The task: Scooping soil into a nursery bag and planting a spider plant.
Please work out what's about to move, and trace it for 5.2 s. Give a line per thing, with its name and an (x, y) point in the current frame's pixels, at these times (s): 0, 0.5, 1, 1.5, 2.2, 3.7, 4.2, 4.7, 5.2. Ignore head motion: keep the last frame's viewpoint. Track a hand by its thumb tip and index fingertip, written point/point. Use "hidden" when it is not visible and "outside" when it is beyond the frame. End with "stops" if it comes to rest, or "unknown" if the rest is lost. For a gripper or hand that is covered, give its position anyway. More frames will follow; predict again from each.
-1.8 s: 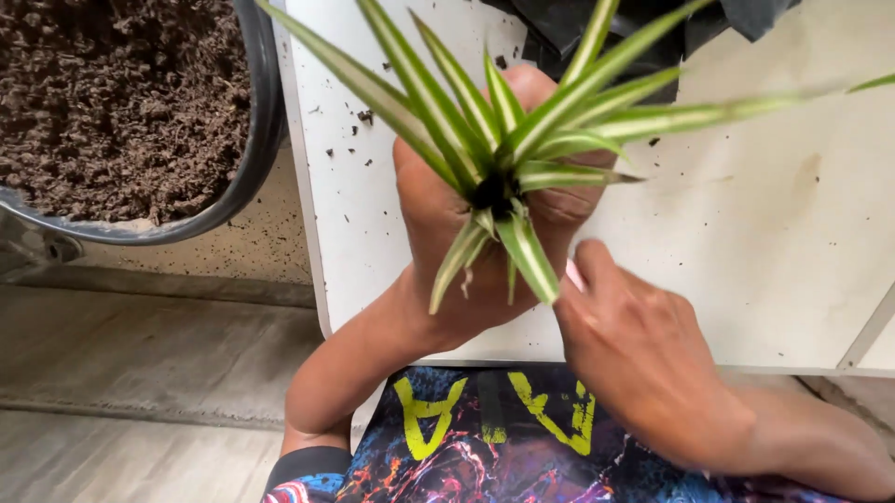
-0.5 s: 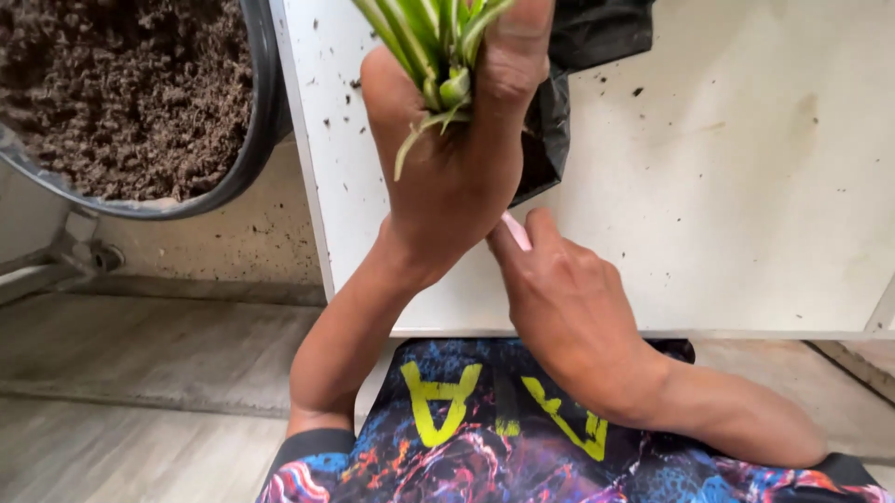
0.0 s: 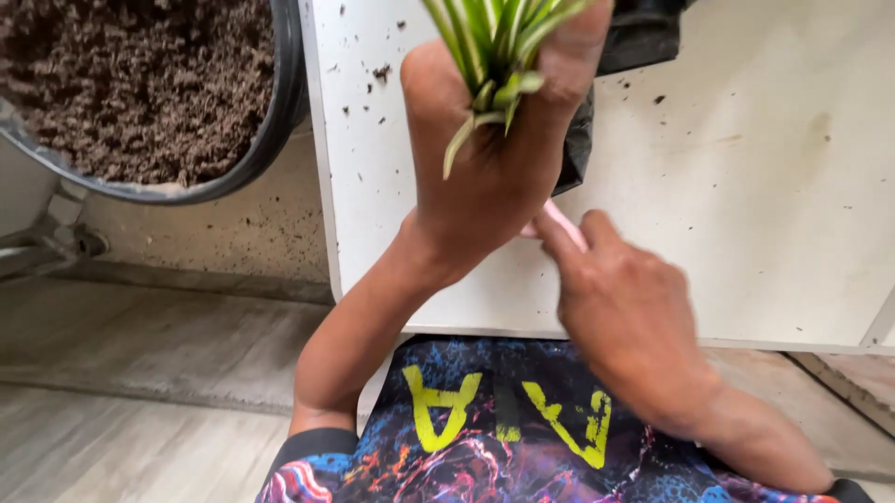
striped spider plant: (496, 67) (523, 119) (516, 84) (508, 36) (459, 154) (496, 116) (503, 108) (517, 127) (491, 139)
pink plastic scoop: (557, 224) (537, 189) (554, 204) (577, 209) (722, 32) outside (213, 15) outside outside
left hand: (595, 36)/(528, 136) (629, 86)/(553, 185) (613, 50)/(590, 122) (600, 7)/(515, 130) (480, 159)/(479, 199) (492, 128)/(512, 101) (497, 134)/(514, 85) (508, 136)/(517, 96) (489, 142)/(501, 103)
right hand: (575, 257)/(536, 212) (620, 200)/(533, 172) (611, 219)/(578, 205) (649, 234)/(605, 209) (768, 95)/(753, 42) outside outside outside outside

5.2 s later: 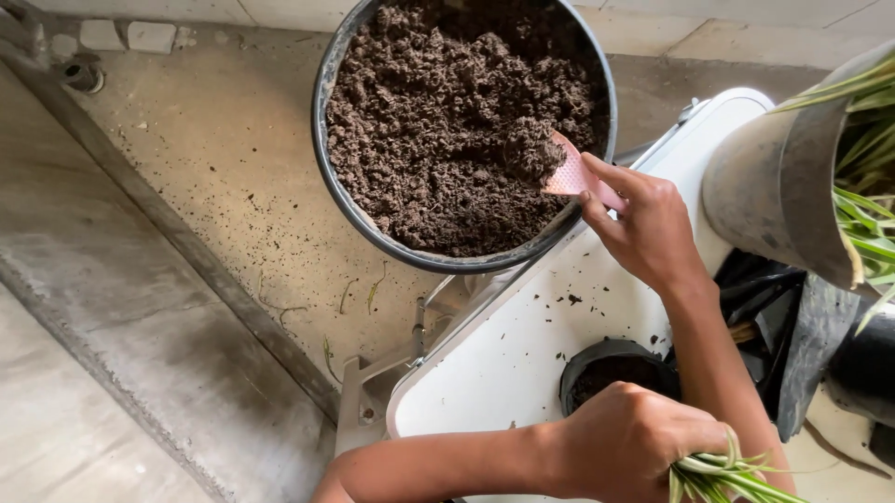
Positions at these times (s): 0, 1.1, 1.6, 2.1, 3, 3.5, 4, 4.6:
striped spider plant: (713, 475) (709, 488) (679, 474) (678, 452) (667, 459) (674, 461) (680, 470) (703, 492)
pink plastic scoop: (562, 168) (638, 235) (717, 423) (727, 442) (701, 453) (733, 458) (692, 416) (730, 411)
left hand: (729, 488)/(722, 456) (740, 494)/(714, 477) (717, 463)/(710, 491) (732, 467)/(685, 474) (724, 472)/(686, 476) (727, 474)/(690, 483) (744, 482)/(691, 484) outside
right hand: (589, 197)/(583, 160) (656, 267)/(663, 222) (724, 462)/(747, 419) (731, 485)/(758, 445) outside/(715, 478) outside/(768, 481) (663, 454)/(740, 435) (681, 441)/(758, 427)

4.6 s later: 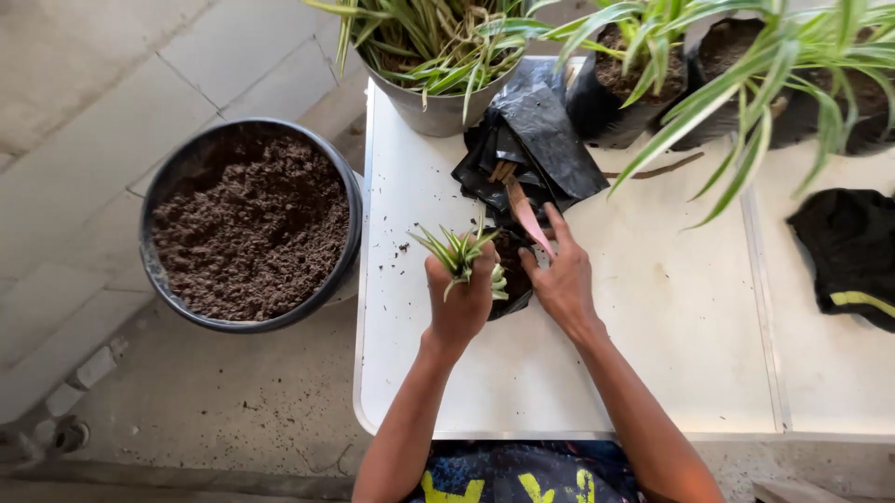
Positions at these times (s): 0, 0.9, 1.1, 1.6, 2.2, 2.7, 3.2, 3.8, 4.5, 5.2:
striped spider plant: (464, 260) (489, 314) (493, 310) (504, 299) (514, 302) (517, 300) (511, 291) (515, 304) (513, 297) (509, 299)
pink plastic scoop: (523, 210) (532, 258) (538, 255) (555, 317) (541, 280) (534, 278) (536, 286) (528, 290) (539, 310) (540, 297)
open black nursery bag: (503, 274) (523, 316) (523, 306) (522, 293) stops
left hand: (484, 244)/(496, 267) (512, 292)/(521, 323) (514, 285)/(520, 317) (521, 289)/(529, 318) (541, 287)/(543, 317) (543, 289)/(547, 315) (531, 279)/(538, 311) (540, 291)/(544, 315) (534, 284)/(540, 313) (534, 287)/(537, 313)
right hand: (522, 253)/(546, 202) (548, 271)/(544, 269) (548, 264)/(546, 255) (599, 348)/(575, 319) (610, 304)/(566, 286) (603, 298)/(556, 273) (609, 310)/(559, 279) (596, 307)/(551, 289) (622, 346)/(562, 304) (588, 332)/(561, 296)

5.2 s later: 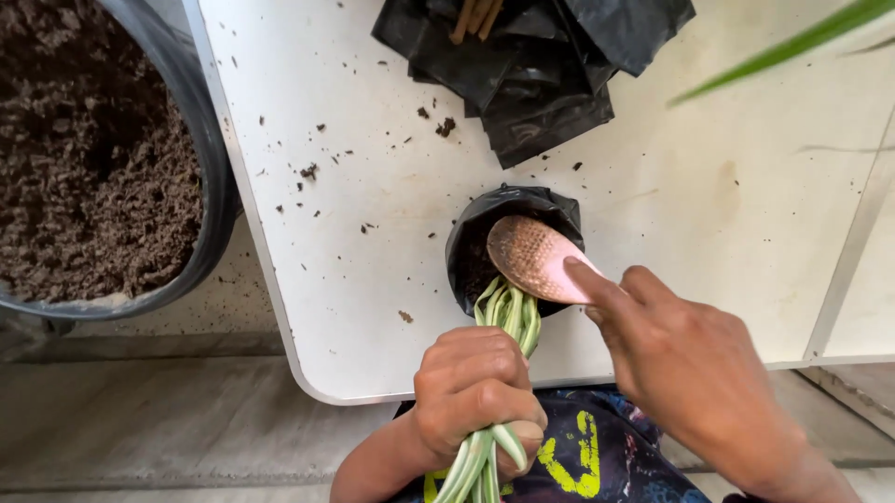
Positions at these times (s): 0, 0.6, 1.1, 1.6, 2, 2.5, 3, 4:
striped spider plant: (489, 405) (509, 413) (534, 409) (523, 391) (531, 401) (536, 392) (511, 360) (507, 359)
pink plastic scoop: (543, 261) (605, 193) (557, 196) (555, 254) (569, 238) (573, 229) (586, 222) (615, 226)
open black nursery bag: (513, 251) (513, 251) (528, 256) (560, 244) stops
left hand: (537, 416)/(539, 414) (579, 437)/(561, 402) (610, 424)/(582, 398) (592, 380)/(574, 371) (596, 401)/(577, 384) (594, 393)/(577, 379) (558, 337)/(532, 318) (558, 329)/(553, 321)
right hand: (611, 325)/(575, 263) (614, 236)/(635, 172) (591, 204)/(614, 173) (607, 307)/(589, 263) (634, 292)/(599, 253) (624, 282)/(602, 235) (630, 256)/(641, 213) (689, 275)/(664, 224)

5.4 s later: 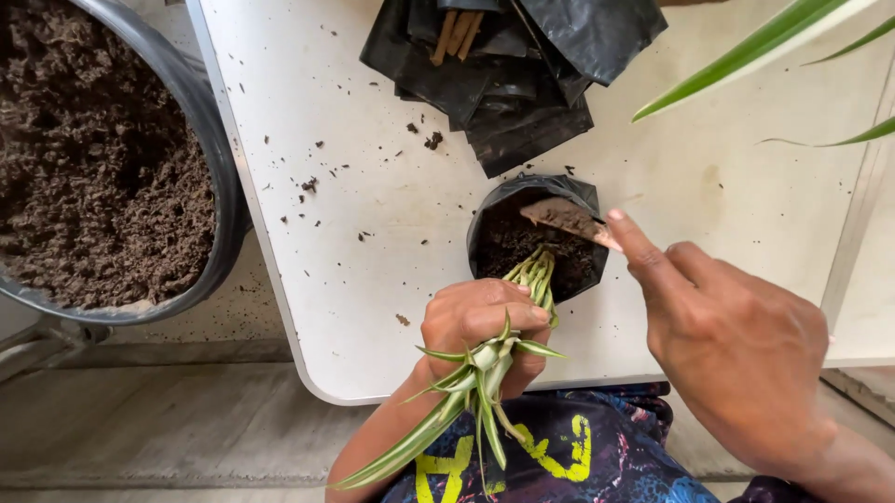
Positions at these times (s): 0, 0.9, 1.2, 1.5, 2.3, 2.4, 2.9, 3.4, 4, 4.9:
striped spider plant: (487, 358) (491, 358) (500, 362) (496, 362) (505, 350) (503, 355) (521, 272) (577, 265) (613, 243) (498, 284)
pink plastic scoop: (573, 222) (583, 232) (582, 232) (586, 219) (571, 244) (568, 240) (642, 224) (679, 137) (739, 194) (559, 144)
open black nursery bag: (536, 240) (536, 240) (536, 240) (536, 240) (536, 240) (536, 240) (576, 244) (509, 250) (519, 231) (579, 276)
left hand: (537, 342)/(539, 321) (543, 350)/(543, 320) (552, 348)/(550, 324) (550, 349)/(547, 322) (559, 341)/(555, 318) (561, 347)/(557, 318) (613, 255)/(564, 214) (608, 348)/(535, 171) (550, 256)/(565, 237) (574, 280)/(554, 266)
right hand: (644, 254)/(611, 214) (676, 334)/(640, 229) (672, 320)/(624, 229) (672, 309)/(635, 219) (647, 312)/(593, 237) (643, 320)/(591, 241) (591, 281)/(620, 274) (551, 260)/(578, 237) (619, 293)/(668, 209) (565, 200)/(582, 140)

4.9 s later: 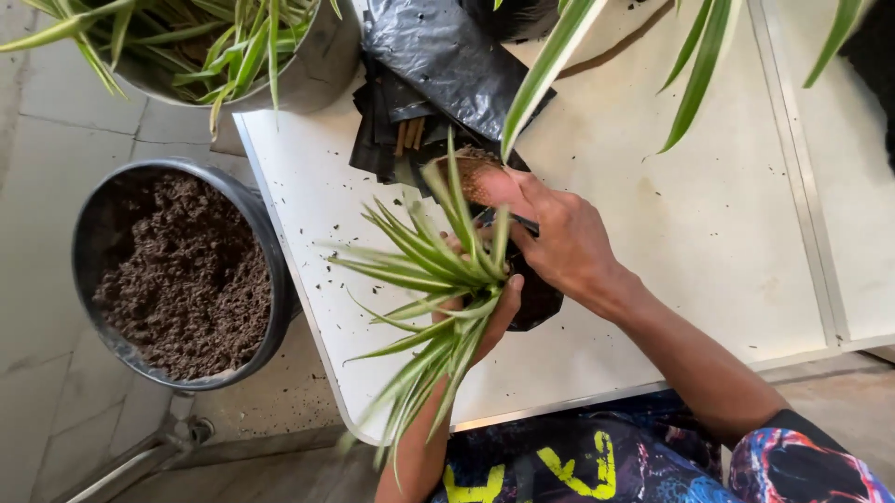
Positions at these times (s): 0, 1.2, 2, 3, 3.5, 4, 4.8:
striped spider plant: (454, 291) (454, 281) (453, 314) (441, 268) (471, 276) (496, 218) (508, 201)
pink plastic scoop: (492, 184) (546, 179) (527, 249) (564, 210) (556, 200) (561, 236) (569, 287)
open black nursery bag: (520, 277) (520, 264) (502, 253) (513, 249) (517, 235) (485, 232) (431, 226)
left hand: (515, 279)/(496, 270) (518, 260)/(505, 255) (495, 278)/(498, 280) (501, 254)/(490, 247) (525, 244)/(514, 240) (533, 210)/(530, 215) (525, 209)/(521, 210)
right hand: (511, 225)/(508, 178) (539, 222)/(548, 213) (593, 299)/(534, 240) (551, 258)/(578, 216) (579, 234)/(577, 194) (611, 274)/(585, 260) (613, 308)/(582, 267)

